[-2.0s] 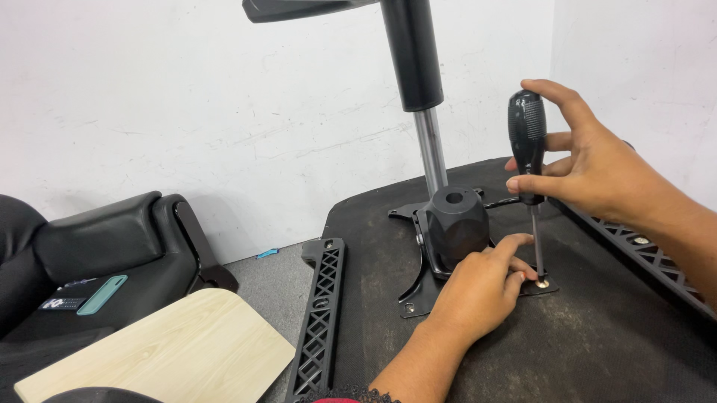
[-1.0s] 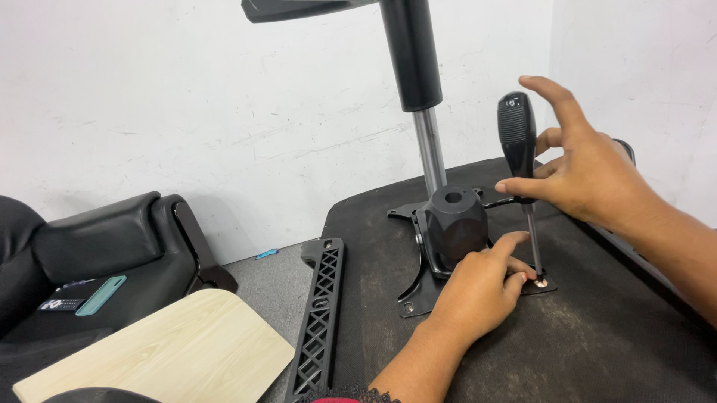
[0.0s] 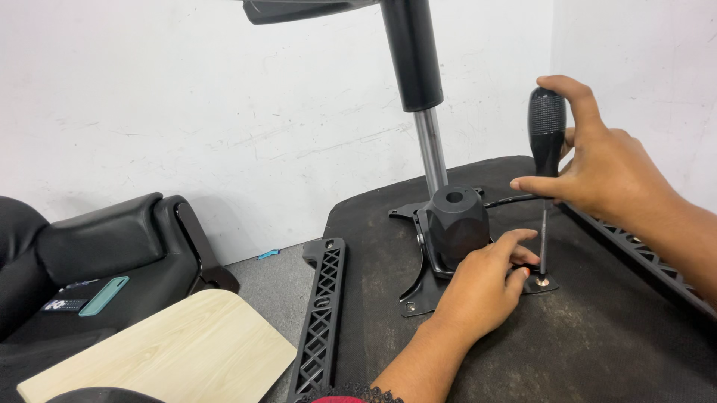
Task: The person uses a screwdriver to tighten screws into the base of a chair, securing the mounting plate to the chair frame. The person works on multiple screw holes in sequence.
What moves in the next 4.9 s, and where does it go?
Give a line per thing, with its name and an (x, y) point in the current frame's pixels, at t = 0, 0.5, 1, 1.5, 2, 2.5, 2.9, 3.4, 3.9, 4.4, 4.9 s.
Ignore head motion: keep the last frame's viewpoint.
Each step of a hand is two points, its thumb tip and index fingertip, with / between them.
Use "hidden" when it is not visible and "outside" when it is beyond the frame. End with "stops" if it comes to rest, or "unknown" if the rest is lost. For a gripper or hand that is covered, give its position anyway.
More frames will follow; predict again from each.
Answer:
black-handled screwdriver: (547, 163) (544, 163) (499, 175) (523, 168) (532, 167) (540, 164) (539, 165) (544, 164) (533, 162) (528, 166) (539, 163)
right hand: (523, 188)/(560, 80) (521, 181)/(554, 82) (488, 205)/(498, 106) (505, 201)/(541, 80) (525, 186)/(520, 79) (533, 189)/(540, 82) (527, 197)/(549, 82) (525, 191)/(567, 84) (523, 178)/(541, 86) (515, 189)/(537, 92) (525, 183)/(540, 79)

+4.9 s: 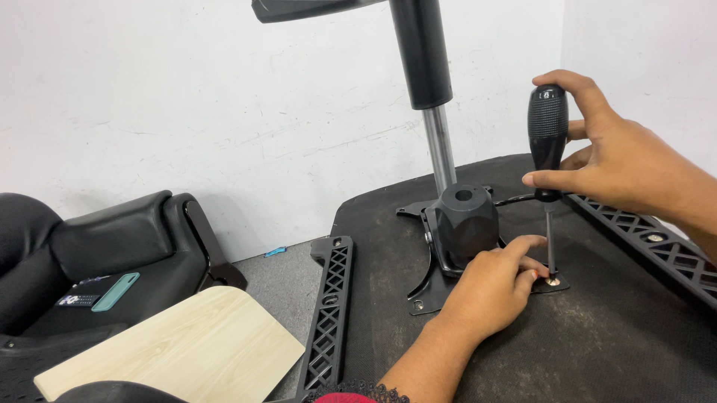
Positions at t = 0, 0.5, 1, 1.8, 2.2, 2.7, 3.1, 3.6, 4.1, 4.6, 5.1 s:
black-handled screwdriver: (547, 161) (548, 165) (557, 163) (541, 166) (541, 165) (545, 164) (547, 164) (546, 165) (547, 162) (558, 173) (567, 162)
right hand: (533, 182)/(548, 77) (534, 190)/(546, 78) (537, 188)/(575, 81) (527, 197)/(538, 71) (522, 194)/(539, 80) (526, 190)/(550, 82) (559, 127)/(543, 88) (541, 126)/(522, 91) (549, 118)/(537, 122) (536, 91)/(539, 126) (592, 61)/(546, 117)

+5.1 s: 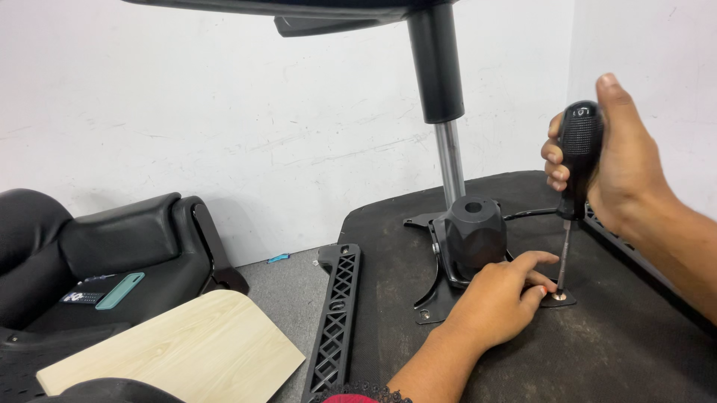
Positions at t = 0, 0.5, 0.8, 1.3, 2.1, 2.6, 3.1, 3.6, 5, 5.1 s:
black-handled screwdriver: (577, 178) (567, 180) (557, 183) (568, 182) (552, 184) (567, 180) (562, 192) (574, 179) (560, 184) (560, 183)
right hand: (605, 80)/(558, 133) (565, 94)/(547, 131) (537, 105)/(535, 143) (571, 97)/(540, 129) (546, 100)/(529, 136) (565, 99)/(537, 113) (550, 108)/(559, 146) (605, 94)/(569, 126) (533, 103)/(555, 135) (539, 98)/(553, 131)

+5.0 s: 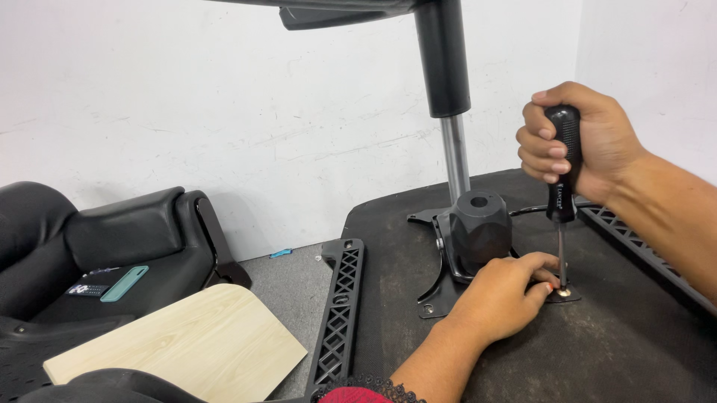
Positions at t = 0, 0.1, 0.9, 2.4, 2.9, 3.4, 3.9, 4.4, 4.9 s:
black-handled screwdriver: (565, 180) (566, 179) (546, 184) (573, 178) (577, 184) (595, 174) (569, 180) (577, 184) (568, 189)
right hand: (539, 99)/(561, 131) (546, 94)/(560, 127) (519, 104)/(498, 123) (567, 94)/(543, 117) (570, 90)/(584, 130) (627, 87)/(595, 122) (568, 105)/(521, 114) (568, 102)/(552, 116) (555, 71)/(581, 144)

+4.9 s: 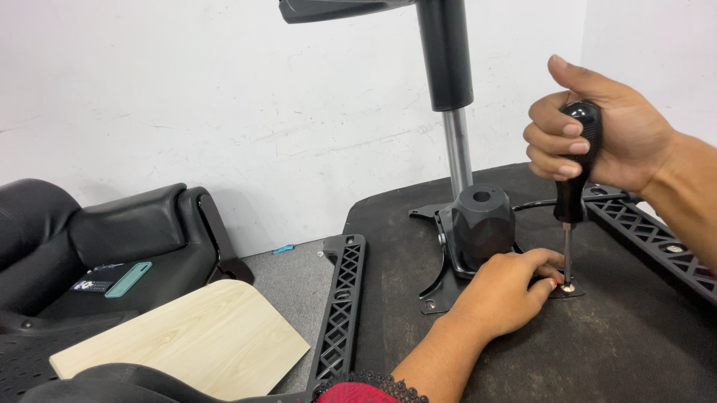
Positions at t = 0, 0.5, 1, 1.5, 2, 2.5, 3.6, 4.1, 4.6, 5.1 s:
black-handled screwdriver: (572, 181) (579, 167) (584, 168) (581, 175) (590, 163) (586, 167) (574, 168) (566, 178) (589, 165) (564, 172)
right hand: (560, 62)/(585, 136) (592, 62)/(573, 110) (573, 76)/(565, 108) (574, 84)/(584, 128) (612, 78)/(581, 110) (592, 80)/(559, 90) (570, 79)/(542, 116) (545, 93)/(496, 126) (629, 49)/(582, 112) (560, 99)/(529, 104)

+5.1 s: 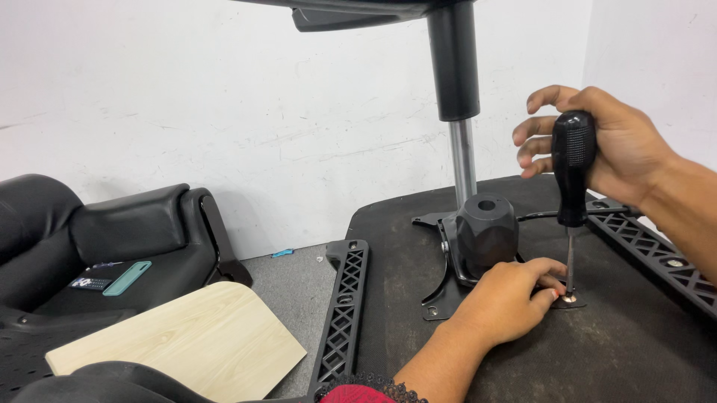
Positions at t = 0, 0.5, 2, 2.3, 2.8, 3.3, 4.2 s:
black-handled screwdriver: (571, 184) (565, 192) (619, 182) (697, 198) outside outside outside
brass-colored screw: (569, 297) (570, 297) (567, 298) (560, 300) (548, 304) (536, 308) (536, 308)
left hand: (550, 294)/(564, 274) (551, 294)/(563, 273) (557, 295)/(573, 267) (601, 282)/(604, 259) (708, 272)/(683, 270) outside outside
right hand: (569, 112)/(538, 115) (537, 115)/(531, 147) (628, 114)/(610, 139) outside outside outside outside

